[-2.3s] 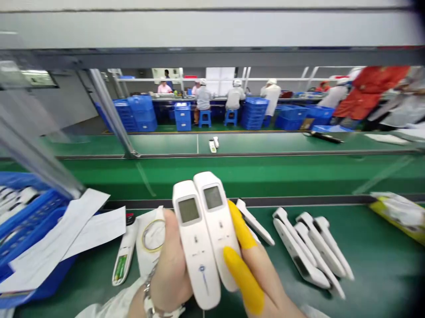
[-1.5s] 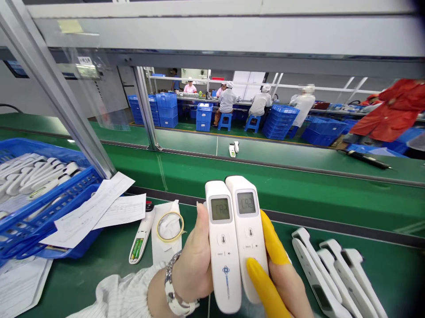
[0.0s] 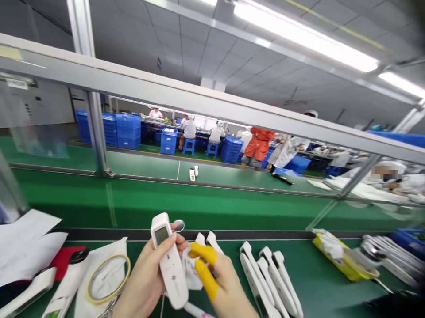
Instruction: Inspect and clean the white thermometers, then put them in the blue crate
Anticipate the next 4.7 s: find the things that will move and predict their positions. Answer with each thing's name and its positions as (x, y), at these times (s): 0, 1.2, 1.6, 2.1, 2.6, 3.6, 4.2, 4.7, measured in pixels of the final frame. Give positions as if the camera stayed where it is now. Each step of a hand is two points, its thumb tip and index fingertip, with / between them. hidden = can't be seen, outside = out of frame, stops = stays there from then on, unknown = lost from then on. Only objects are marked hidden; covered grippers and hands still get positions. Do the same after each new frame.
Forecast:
white infrared thermometer: (169, 261) hidden (168, 286) (167, 285) (167, 279) (164, 273) stops
white infrared thermometer: (214, 244) (191, 274) (191, 275) (191, 275) (193, 263) (181, 269) (184, 271) (187, 280)
right hand: (197, 263)/(191, 244) (183, 278)/(192, 234) (206, 254)/(197, 230) (211, 252)/(198, 230) (192, 262)/(196, 229) (184, 273)/(182, 246) (185, 279)/(188, 241) (186, 271)/(187, 235)

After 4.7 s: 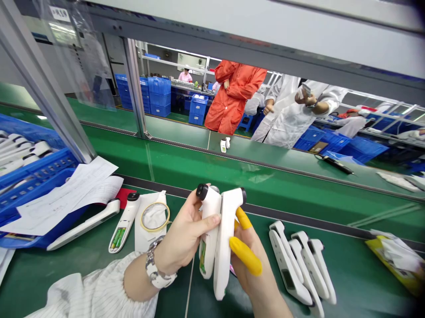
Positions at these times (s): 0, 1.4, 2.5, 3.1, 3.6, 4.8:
white infrared thermometer: (226, 240) (234, 231) stops
right hand: (230, 234)/(227, 202) (244, 219)/(237, 199) (243, 223)/(243, 202) (241, 221)/(239, 200) (242, 221)/(238, 202) (240, 220)/(237, 205)

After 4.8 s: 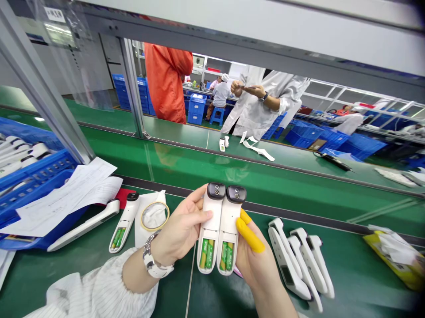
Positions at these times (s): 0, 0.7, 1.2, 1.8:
white infrared thermometer: (210, 228) (210, 228) (207, 230) (200, 231)
white infrared thermometer: (230, 229) (230, 229) (239, 226) (224, 232)
left hand: (217, 211)/(215, 184) (216, 210)/(214, 186) (211, 201)/(209, 191) (199, 189)/(204, 180)
right hand: (238, 217)/(234, 202) (236, 217)/(230, 202) (247, 211)/(231, 208) (231, 222)/(230, 198)

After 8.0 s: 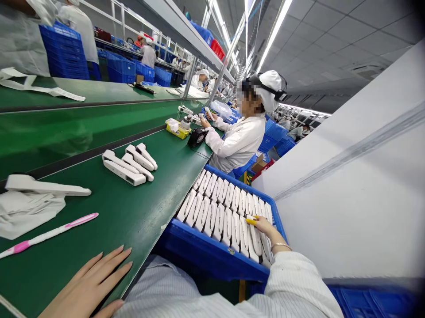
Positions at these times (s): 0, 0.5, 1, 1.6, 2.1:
right hand: (249, 216)/(249, 216) (244, 217)/(246, 217) (244, 218)/(246, 217) (250, 224)/(252, 224) (260, 237)/(263, 237)

